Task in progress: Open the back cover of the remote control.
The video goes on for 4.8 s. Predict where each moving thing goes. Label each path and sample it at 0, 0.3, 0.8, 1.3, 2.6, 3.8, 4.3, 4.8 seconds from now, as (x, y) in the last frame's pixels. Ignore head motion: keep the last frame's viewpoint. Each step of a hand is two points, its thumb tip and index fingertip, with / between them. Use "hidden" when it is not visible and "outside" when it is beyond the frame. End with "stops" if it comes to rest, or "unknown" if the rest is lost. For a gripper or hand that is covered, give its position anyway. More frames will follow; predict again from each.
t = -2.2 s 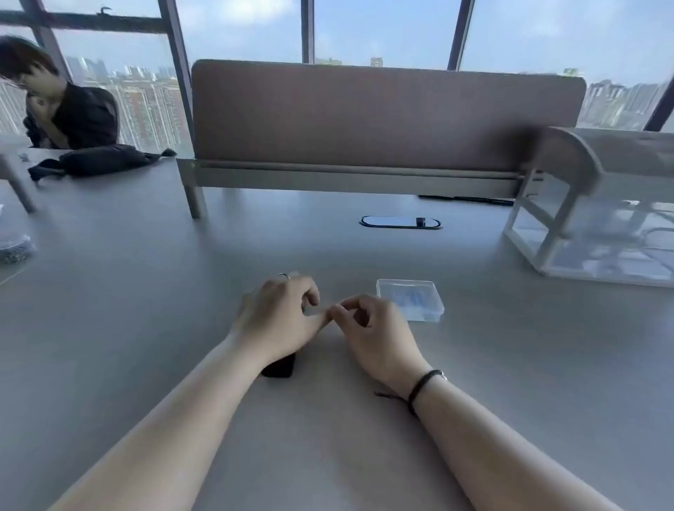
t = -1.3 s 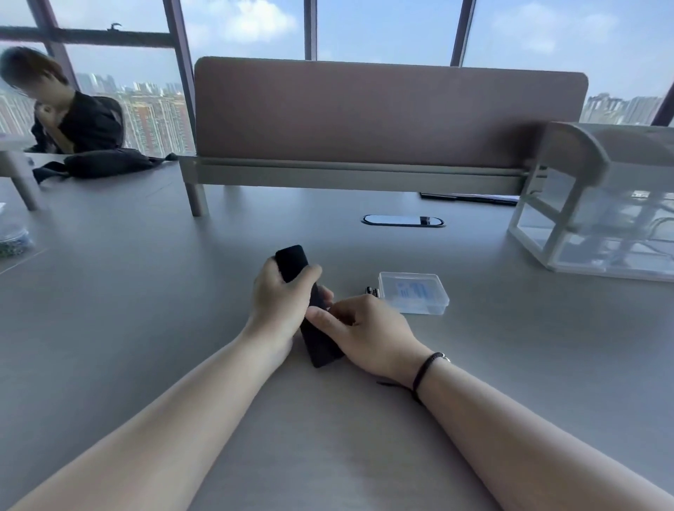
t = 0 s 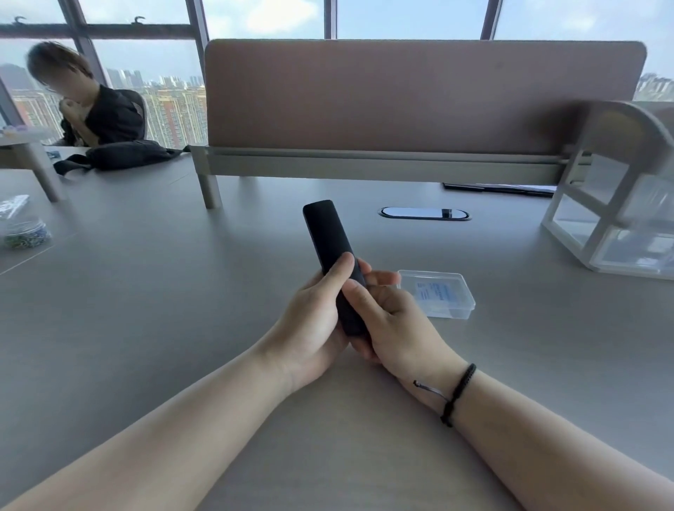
black remote control: (337, 269) (338, 270) (333, 256) (340, 254) (359, 255) (291, 228) (272, 233) (281, 236)
black battery cover: (353, 316) (351, 319) (345, 296) (329, 301) (350, 304) (324, 299) (317, 327) (305, 332)
black and gold battery: hidden hidden hidden hidden hidden (302, 266) (308, 273) (314, 280)
black and gold battery: hidden hidden hidden hidden hidden (309, 264) (293, 267) (300, 271)
left hand: (352, 253)/(370, 270) (358, 262)/(371, 272) (344, 252)/(366, 257) (343, 248)/(348, 281) (354, 263)/(370, 291) (292, 238)/(308, 250) (279, 243)/(295, 248) (287, 245)/(304, 250)
right hand: (345, 279)/(354, 335) (344, 282)/(354, 331) (330, 304)/(338, 321) (366, 261)/(364, 274) (367, 270)/(368, 279) (339, 304)/(340, 295) (330, 331)/(337, 329) (319, 350)/(315, 338)

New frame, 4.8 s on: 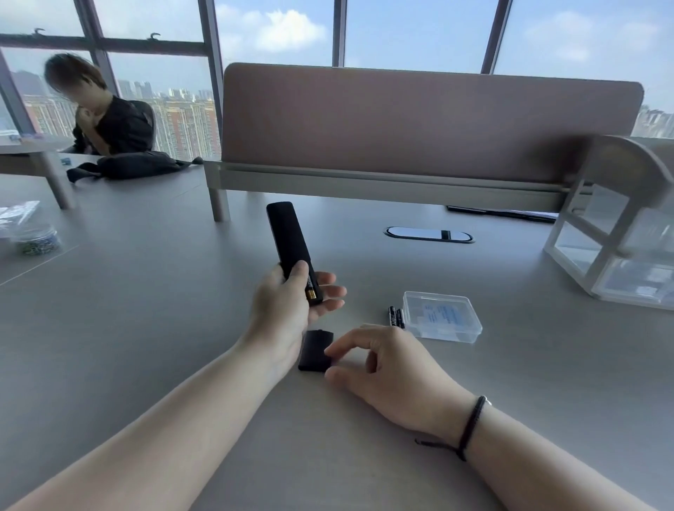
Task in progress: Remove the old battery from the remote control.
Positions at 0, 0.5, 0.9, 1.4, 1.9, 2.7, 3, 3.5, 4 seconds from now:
black remote control: (294, 254) (337, 265) (360, 280) (365, 284) (362, 285) (365, 290) (372, 293) stops
black battery cover: (316, 351) (300, 331) stops
black and gold battery: (326, 299) (332, 305) (351, 316) (356, 320) (354, 320) (359, 324) (366, 325) hidden hidden
black and gold battery: (311, 289) (342, 302) (358, 318) (364, 321) (363, 321) (365, 325) (358, 348) stops
left hand: (299, 263)/(316, 268) (336, 273)/(359, 276) (349, 281)/(375, 303) (346, 259)/(381, 298) (354, 266)/(380, 310) (364, 280)/(381, 314) (370, 292)/(378, 320) (373, 300)/(374, 326) (373, 287)/(379, 323)
right hand: (328, 369)/(325, 357) (352, 325)/(354, 314) (355, 332)/(361, 308) (355, 336)/(354, 307) (353, 334)/(351, 305) (352, 336)/(354, 316) (352, 335)/(360, 319) (360, 324)/(368, 324) (364, 311)/(382, 324)

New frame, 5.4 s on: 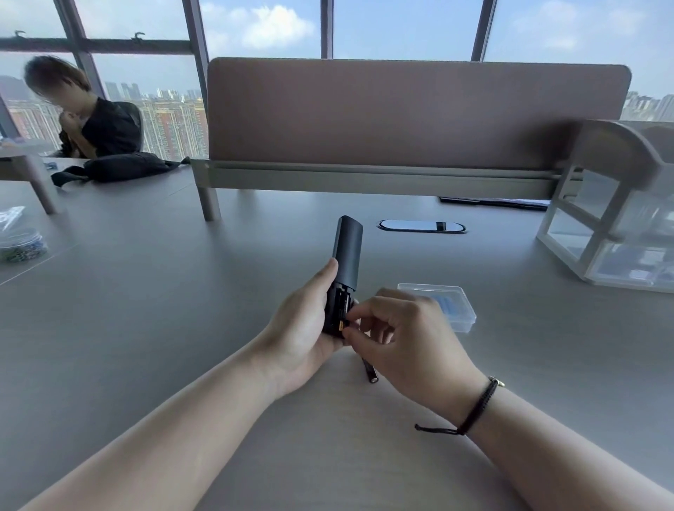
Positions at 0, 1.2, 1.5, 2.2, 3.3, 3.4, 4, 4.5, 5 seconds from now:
black remote control: (343, 277) (334, 276) (339, 276) (340, 279) (336, 279) (336, 279) (344, 282) (340, 280) (314, 269)
black and gold battery: (344, 312) (332, 311) (333, 311) (335, 314) (339, 305) (338, 304) (343, 307) (341, 305) (376, 288)
left hand: (338, 260)/(354, 287) (331, 254)/(352, 289) (337, 255)/(357, 291) (338, 260)/(356, 290) (337, 259)/(360, 295) (338, 260)/(361, 295) (345, 264)/(365, 299) (341, 262)/(362, 297) (315, 253)/(339, 283)
right hand: (350, 328)/(344, 324) (339, 327)/(336, 327) (339, 322)/(339, 331) (341, 325)/(337, 333) (355, 328)/(337, 331) (358, 324)/(336, 326) (350, 330)/(335, 330) (357, 328)/(335, 326) (385, 274)/(381, 277)

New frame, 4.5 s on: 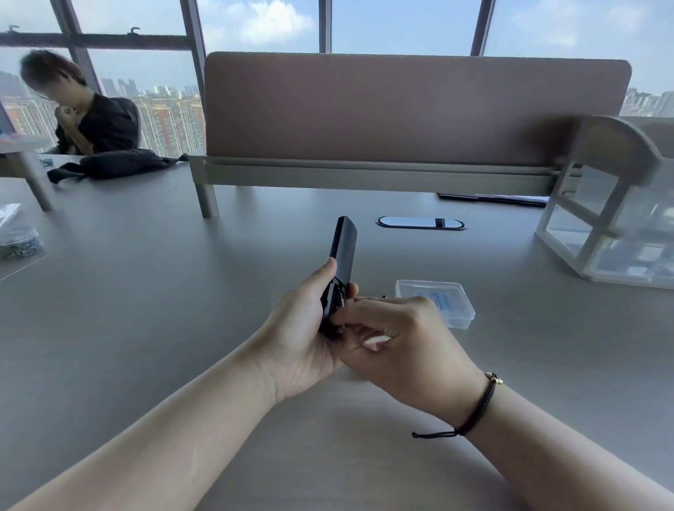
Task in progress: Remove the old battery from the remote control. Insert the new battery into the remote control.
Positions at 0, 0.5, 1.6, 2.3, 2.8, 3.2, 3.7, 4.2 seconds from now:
black remote control: (339, 276) (313, 265) (308, 266) (308, 265) (309, 267) (310, 267) (311, 267) (320, 272)
black and gold battery: (340, 301) (375, 284) (393, 365) stops
purple and silver battery: hidden (386, 309) (386, 309) (379, 311) (375, 312) (374, 322) (374, 320) (361, 286)
purple and silver battery: hidden (393, 311) (393, 311) (396, 316) (394, 317) (393, 319) (390, 319) (371, 287)
left hand: (340, 259)/(361, 293) (314, 249)/(338, 279) (305, 256)/(333, 275) (305, 254)/(334, 275) (307, 256)/(337, 277) (308, 256)/(338, 277) (309, 256)/(339, 276) (352, 265)/(351, 283)
right hand: (356, 325)/(334, 322) (384, 270)/(380, 273) (382, 318)/(374, 290) (378, 312)/(379, 300) (386, 311)/(374, 312) (380, 316)/(375, 305) (380, 316)/(372, 307) (370, 295)/(368, 284)

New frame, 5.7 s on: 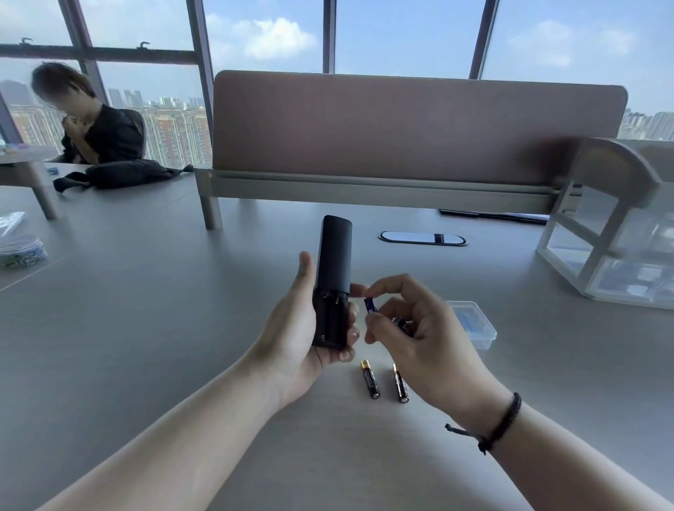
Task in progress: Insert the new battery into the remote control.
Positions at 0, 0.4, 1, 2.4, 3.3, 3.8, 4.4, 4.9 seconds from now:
black remote control: (333, 282) (335, 284) (341, 290) (335, 280) (333, 283) (332, 283) (350, 287) (347, 292)
purple and silver battery: (372, 311) (377, 303) (351, 320) (342, 318) (342, 318) (343, 316) (362, 328) (357, 327)
purple and silver battery: (403, 327) (408, 318) (399, 340) hidden hidden (362, 294) (358, 324) (347, 328)
left hand: (310, 249)/(369, 295) (319, 256)/(375, 291) (330, 263)/(376, 297) (323, 258)/(366, 288) (320, 263)/(360, 289) (320, 261)/(360, 289) (343, 265)/(386, 298) (353, 264)/(388, 306)
right hand: (371, 317)/(366, 300) (372, 302)/(385, 291) (353, 331)/(365, 332) (381, 286)/(378, 304) (377, 293)/(389, 300) (363, 308)/(370, 285) (359, 321)/(365, 311) (343, 339)/(339, 297)

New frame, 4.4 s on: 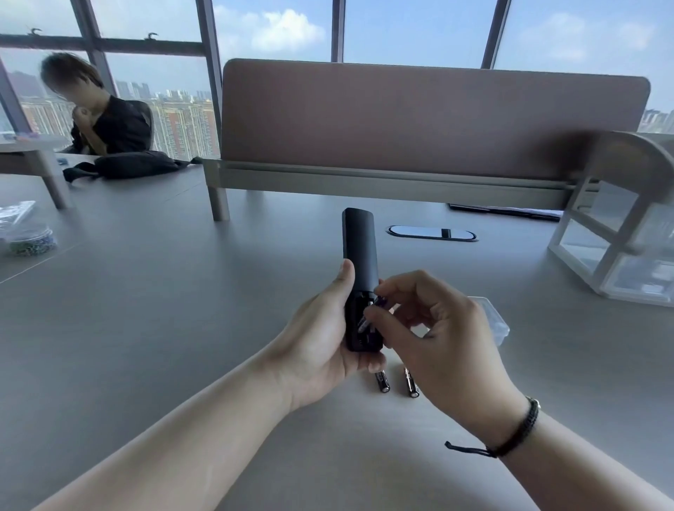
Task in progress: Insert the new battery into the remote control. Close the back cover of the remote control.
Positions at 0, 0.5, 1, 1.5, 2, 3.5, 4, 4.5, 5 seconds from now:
black remote control: (361, 279) (358, 284) (361, 290) (360, 289) (329, 260) (346, 271) (336, 280) (330, 269) (328, 269)
black battery cover: hidden hidden hidden hidden (309, 356) (361, 325) (369, 322) (352, 312) (354, 311)
purple and silver battery: (373, 320) (368, 319) (370, 323) (348, 311) (328, 299) hidden (348, 305) hidden hidden
purple and silver battery: (370, 316) (357, 320) (359, 330) (355, 331) (321, 301) hidden (338, 313) (328, 304) (328, 316)
left hand: (354, 257)/(397, 291) (365, 255)/(399, 299) (370, 264)/(405, 297) (356, 264)/(400, 297) (343, 251)/(357, 269) (381, 300)/(364, 312) (325, 247)/(360, 286) (319, 234)/(356, 267) (369, 277)/(358, 280)
right hand: (370, 314)/(377, 303) (353, 331)/(350, 289) (356, 325)/(349, 304) (362, 321)/(350, 305) (355, 331)/(351, 285) (361, 326)/(372, 328) (383, 325)/(368, 317) (351, 342)/(351, 315) (363, 332)/(355, 308)

